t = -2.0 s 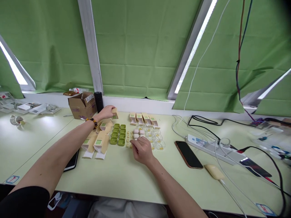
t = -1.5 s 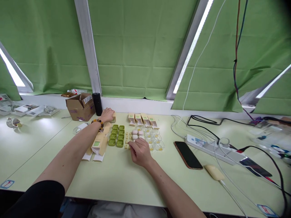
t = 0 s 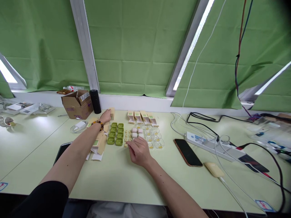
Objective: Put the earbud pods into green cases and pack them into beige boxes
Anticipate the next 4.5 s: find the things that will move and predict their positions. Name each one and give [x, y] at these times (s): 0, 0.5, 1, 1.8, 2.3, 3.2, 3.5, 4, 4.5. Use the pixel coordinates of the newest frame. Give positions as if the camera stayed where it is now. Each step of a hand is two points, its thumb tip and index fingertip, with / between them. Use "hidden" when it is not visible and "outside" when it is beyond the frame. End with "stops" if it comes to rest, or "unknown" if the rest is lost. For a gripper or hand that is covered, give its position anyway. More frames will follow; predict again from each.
green case: [119, 142] [119, 142] [119, 142] [120, 141] [125, 142] [125, 140] [127, 142] [125, 141] [119, 133]
left hand: [113, 116]/[112, 113] [113, 116]/[112, 109] [116, 121]/[118, 119] [117, 143]/[116, 147] [120, 144]/[125, 141] [124, 145]/[123, 138] [123, 145]/[125, 138] [126, 146]/[127, 135] [118, 135]/[122, 129]
right hand: [130, 146]/[127, 145] [130, 146]/[127, 146] [129, 146]/[127, 148] [130, 144]/[127, 142] [128, 144]/[125, 140] [127, 143]/[128, 136] [130, 141]/[128, 138] [131, 139]/[128, 140] [132, 146]/[130, 146]

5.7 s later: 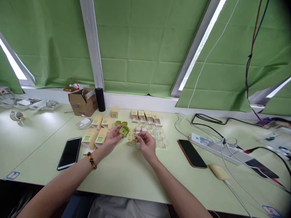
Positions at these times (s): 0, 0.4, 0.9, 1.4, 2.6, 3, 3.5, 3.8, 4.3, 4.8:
green case: [124, 131] [126, 132] [128, 135] [129, 136] [129, 139] [129, 140] [130, 138] stops
left hand: [124, 135]/[125, 126] [126, 137]/[126, 127] [129, 140]/[127, 130] [130, 141]/[128, 131] [131, 144]/[131, 134] [132, 145]/[132, 135] [131, 143]/[131, 133] [131, 142]/[131, 132] [126, 136]/[126, 137] [127, 137]/[127, 139]
right hand: [137, 136]/[137, 136] [140, 134]/[139, 136] [136, 137]/[134, 135] [135, 138]/[133, 137] [135, 139]/[132, 138] [134, 140]/[131, 141] [135, 142]/[131, 136] [132, 143]/[131, 132] stops

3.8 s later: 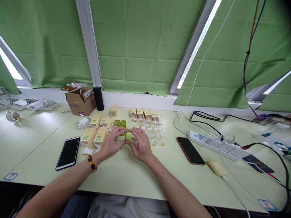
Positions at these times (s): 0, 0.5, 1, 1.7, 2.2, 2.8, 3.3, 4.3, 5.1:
left hand: [129, 140]/[130, 130] [125, 135]/[124, 136] [126, 136]/[125, 138] [123, 132]/[122, 134] [125, 137]/[126, 130] [127, 140]/[129, 131] stops
right hand: [130, 141]/[130, 131] [131, 140]/[132, 132] [132, 140]/[131, 133] [132, 139]/[132, 132] [133, 139]/[133, 131] [132, 141]/[130, 135] [132, 141]/[127, 135] [133, 141]/[128, 137] [133, 141]/[128, 134]

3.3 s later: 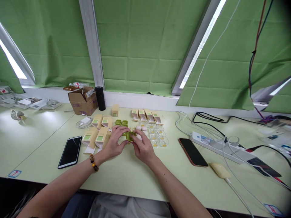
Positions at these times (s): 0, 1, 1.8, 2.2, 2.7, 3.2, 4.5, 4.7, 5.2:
green case: [130, 136] [131, 136] [131, 136] [131, 135] [134, 132] [132, 137] [123, 130] stops
left hand: [128, 139]/[130, 131] [129, 139]/[130, 131] [129, 139]/[130, 131] [129, 139]/[130, 130] [126, 138]/[129, 129] [130, 141]/[132, 131] [127, 136]/[124, 127] stops
right hand: [134, 141]/[129, 135] [135, 141]/[129, 137] [135, 141]/[130, 134] [135, 141]/[130, 136] [136, 136]/[134, 134] [137, 131]/[135, 140] [144, 131]/[142, 132] [141, 142]/[139, 139] [142, 145]/[139, 143]

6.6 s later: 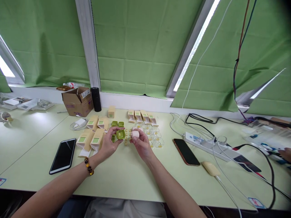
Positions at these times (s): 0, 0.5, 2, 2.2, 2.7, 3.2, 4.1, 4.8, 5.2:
green case: [120, 134] [121, 134] [126, 137] [125, 137] [123, 134] [123, 137] stops
pale pink earbud pod: [135, 134] [132, 135] [130, 137] [128, 139] [125, 136] [125, 139] stops
left hand: [123, 139]/[121, 130] [122, 139]/[122, 129] [126, 142]/[129, 131] [126, 143]/[128, 130] [126, 138]/[126, 129] [128, 140]/[129, 132] stops
right hand: [133, 137]/[133, 131] [128, 137]/[130, 132] [128, 136]/[127, 139] [125, 138]/[125, 140] [126, 141]/[128, 131] [127, 143]/[124, 136] [127, 142]/[124, 134] stops

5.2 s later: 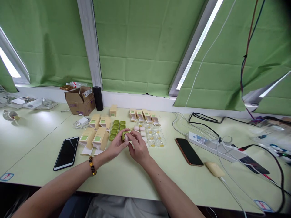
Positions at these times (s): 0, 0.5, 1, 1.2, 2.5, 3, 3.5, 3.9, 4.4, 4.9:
green case: [125, 135] [125, 135] [125, 135] [125, 135] [130, 133] [126, 135] [124, 132] [123, 132] stops
pale pink earbud pod: [126, 137] [125, 138] [125, 138] [125, 138] hidden hidden [126, 132] [124, 130] stops
left hand: [129, 141]/[130, 130] [128, 138]/[130, 131] [128, 137]/[129, 133] [127, 137]/[129, 133] [125, 137]/[125, 130] [127, 140]/[125, 131] [125, 136]/[123, 128] [124, 135]/[122, 127] stops
right hand: [129, 141]/[126, 132] [127, 141]/[126, 131] [127, 141]/[127, 131] [127, 141]/[126, 131] [135, 132]/[130, 137] [129, 135]/[128, 140] [130, 137]/[127, 133] [131, 136]/[130, 132] [155, 140]/[151, 142] [158, 142]/[155, 143]

